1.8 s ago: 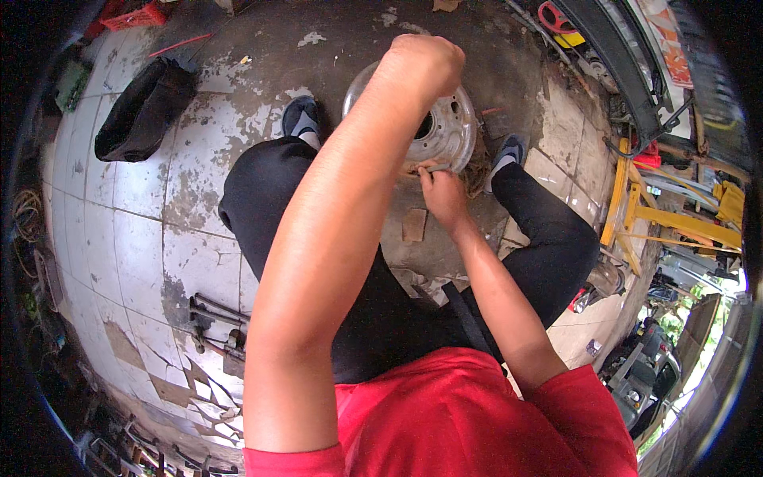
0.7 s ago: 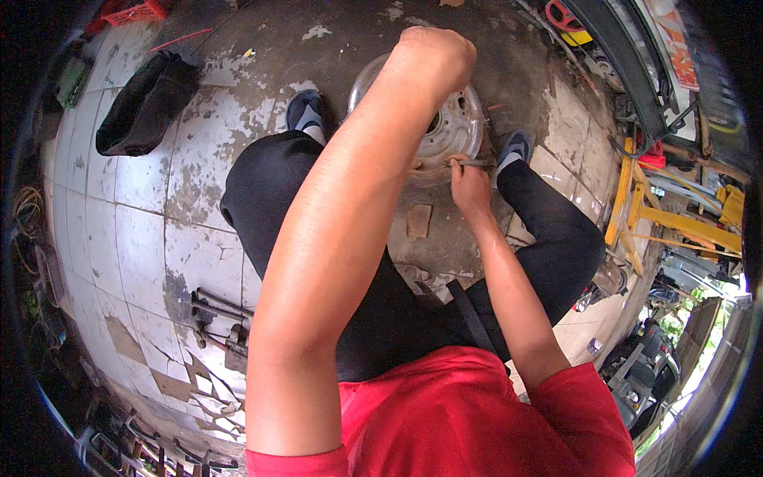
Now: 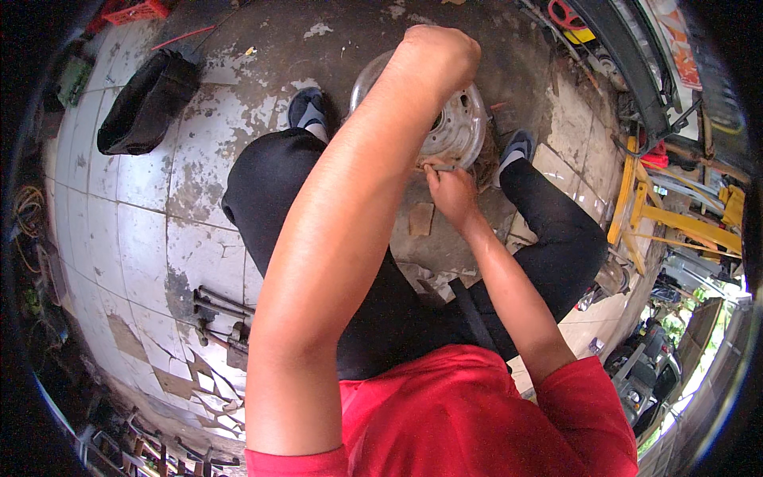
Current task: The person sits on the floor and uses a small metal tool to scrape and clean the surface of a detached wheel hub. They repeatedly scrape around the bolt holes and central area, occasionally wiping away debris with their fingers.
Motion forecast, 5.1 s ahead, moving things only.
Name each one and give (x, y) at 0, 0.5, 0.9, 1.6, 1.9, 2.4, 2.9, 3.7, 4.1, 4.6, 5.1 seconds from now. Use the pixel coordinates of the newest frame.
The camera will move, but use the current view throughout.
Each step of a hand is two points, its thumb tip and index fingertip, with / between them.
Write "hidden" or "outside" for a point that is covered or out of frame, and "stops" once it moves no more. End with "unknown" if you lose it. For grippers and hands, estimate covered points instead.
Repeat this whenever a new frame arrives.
small metal wire brush: (439, 168) (470, 159) (468, 156) (449, 161) (442, 145) (434, 117) (425, 121) (434, 158) (442, 150) (437, 155) (429, 154)
left hand: (460, 75)/(451, 65) (462, 77)/(451, 65) (463, 78)/(452, 64) (440, 76)/(431, 59) (422, 105)/(416, 85) (414, 166)/(414, 152) (418, 180)/(422, 163) (379, 184)/(382, 145) (391, 182)/(393, 137) (396, 181)/(394, 140) (394, 178)/(396, 147)
right hand: (430, 166)/(434, 165) (447, 160)/(447, 160) (446, 157)/(446, 157) (438, 165)/(441, 158) (442, 159)/(436, 149) (444, 137)/(438, 136) (436, 144)/(430, 141) (427, 165)/(431, 164) (433, 154)/(436, 153) (432, 154)/(437, 159) (423, 157)/(424, 154)

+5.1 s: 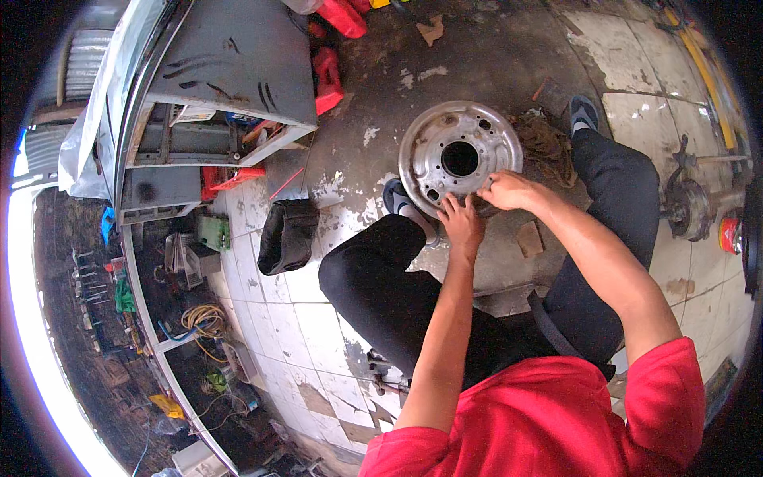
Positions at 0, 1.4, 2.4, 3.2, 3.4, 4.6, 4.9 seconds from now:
small metal wire brush: (486, 187) (467, 193) (479, 195) (502, 207) (515, 198) (508, 175) (493, 190)
left hand: (478, 219)/(465, 194) (477, 218)/(460, 198) (470, 211)/(460, 193) stops
right hand: (479, 193)/(486, 188) (470, 198)/(473, 194) (478, 199)/(484, 196) (495, 200)/(495, 194) (501, 196)/(501, 191) (491, 181)/(499, 182) (481, 191)/(486, 189)

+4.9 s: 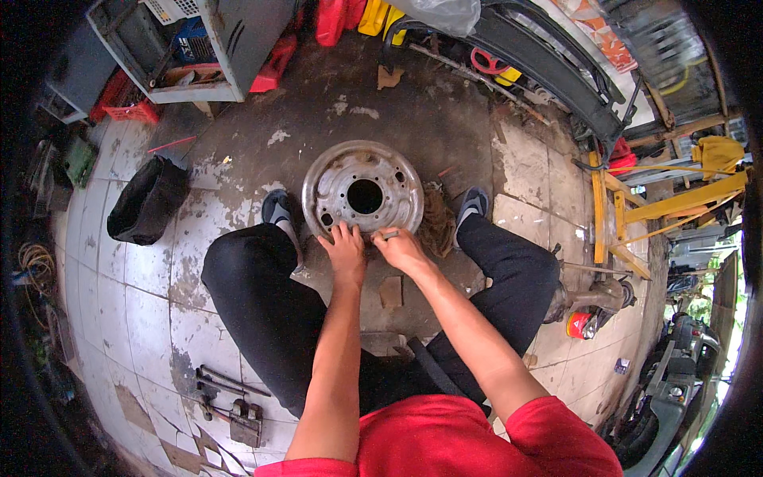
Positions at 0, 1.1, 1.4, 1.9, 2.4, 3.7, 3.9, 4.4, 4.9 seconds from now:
small metal wire brush: (386, 236) (381, 183) (379, 161) (379, 161) (378, 178) hidden hidden hidden (385, 171)
left hand: (355, 245)/(351, 227) (323, 65)/(320, 67) (310, 43)/(322, 44) (302, 41)/(321, 40) (319, 44)/(332, 43) (322, 40)/(340, 44) (322, 38)/(343, 44) (325, 41)/(343, 46) (326, 43)/(342, 48)
right hand: (376, 233)/(378, 234) (367, 175)/(369, 168) (362, 158)/(365, 156) (362, 158)/(363, 155) (359, 173)/(358, 166) (354, 170)/(351, 162) (358, 166)/(355, 160) (350, 171)/(347, 162) (359, 168)/(356, 162)

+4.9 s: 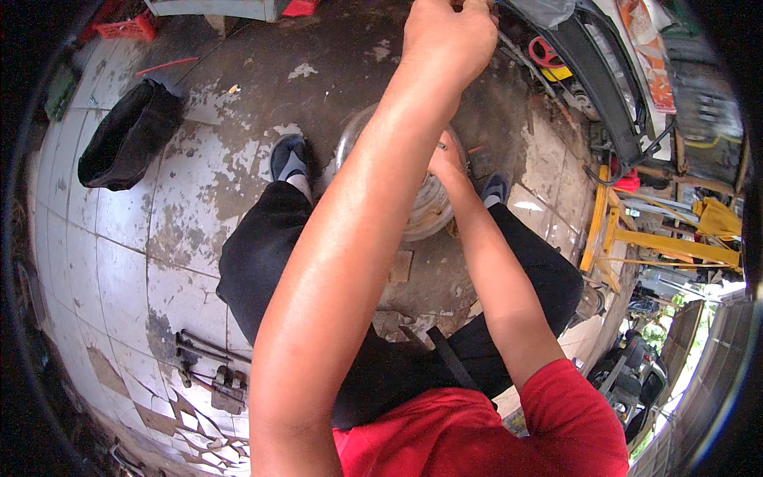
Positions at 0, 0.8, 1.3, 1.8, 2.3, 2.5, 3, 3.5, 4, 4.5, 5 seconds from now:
small metal wire brush: (441, 145) hidden hidden hidden hidden hidden hidden (455, 171) (514, 214) (553, 233) (565, 237)
left hand: outside/(488, 6) outside/(489, 8) (487, 1)/(488, 14) outside/(485, 13) outside/(483, 11) outside/(492, 12) outside/(487, 13) (482, 41)/(467, 31) (463, 198)/(472, 152) (529, 240)/(526, 219) (543, 241)/(547, 225)
right hand: (412, 134)/(408, 125) (403, 135)/(399, 125) (408, 133)/(405, 123) (401, 139)/(394, 128) (413, 129)/(402, 119) (411, 130)/(400, 122) (419, 126)/(409, 124) (449, 168)/(443, 158) (523, 215)/(512, 199) (561, 229)/(550, 209) (573, 233)/(559, 212)

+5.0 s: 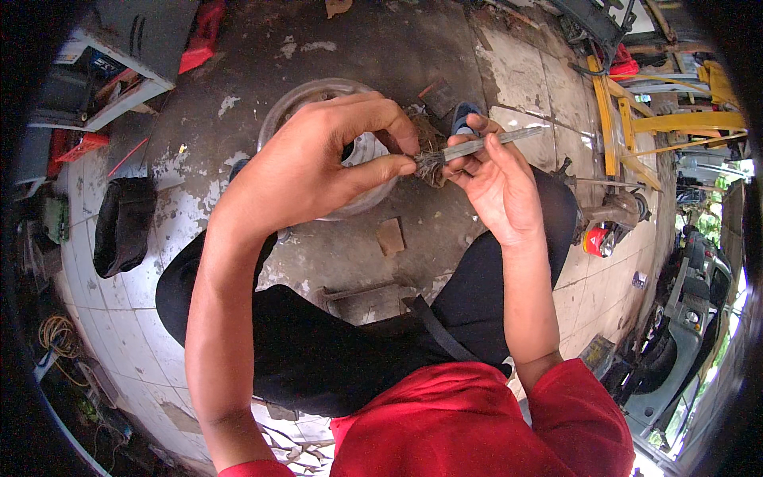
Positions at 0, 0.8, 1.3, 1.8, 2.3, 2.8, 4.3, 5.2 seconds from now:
small metal wire brush: (471, 147) (421, 157) (406, 162) (406, 134) (404, 117) (385, 160) hidden (331, 188)
left hand: (407, 169)/(406, 146) (242, 25)/(238, 20) (226, 26)/(228, 25) (257, 83)/(253, 82) (261, 89)/(257, 88) (267, 87)/(261, 85) (272, 94)/(266, 90) (268, 104)/(269, 103)
right hand: (498, 136)/(469, 118) (407, 157)/(402, 149) (399, 158)/(399, 149) (396, 131)/(392, 120) (393, 118)/(393, 111) (368, 160)/(365, 157) (305, 191)/(308, 188) (313, 190)/(319, 189)

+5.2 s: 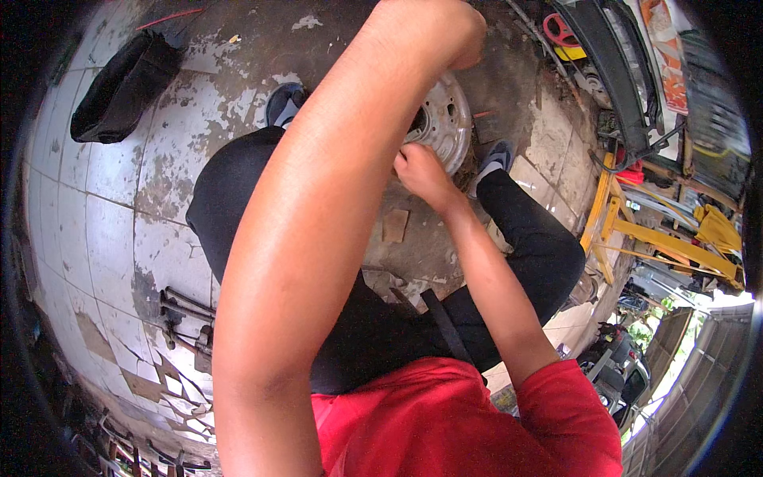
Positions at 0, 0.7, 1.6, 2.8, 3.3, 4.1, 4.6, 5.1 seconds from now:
small metal wire brush: (401, 153) hidden (409, 154) (365, 129) (364, 133) (369, 123) (392, 123) (382, 135)
left hand: (463, 56)/(448, 52) (463, 54)/(448, 50) (467, 55)/(441, 43) (452, 65)/(446, 42) (466, 72)/(455, 51) stops
right hand: (385, 146)/(385, 147) (380, 138)/(388, 144) (387, 141)/(389, 148) (368, 126)/(365, 137) (361, 134)/(363, 138) (362, 129)/(364, 135) (378, 128)/(377, 137) (374, 136)/(375, 142)

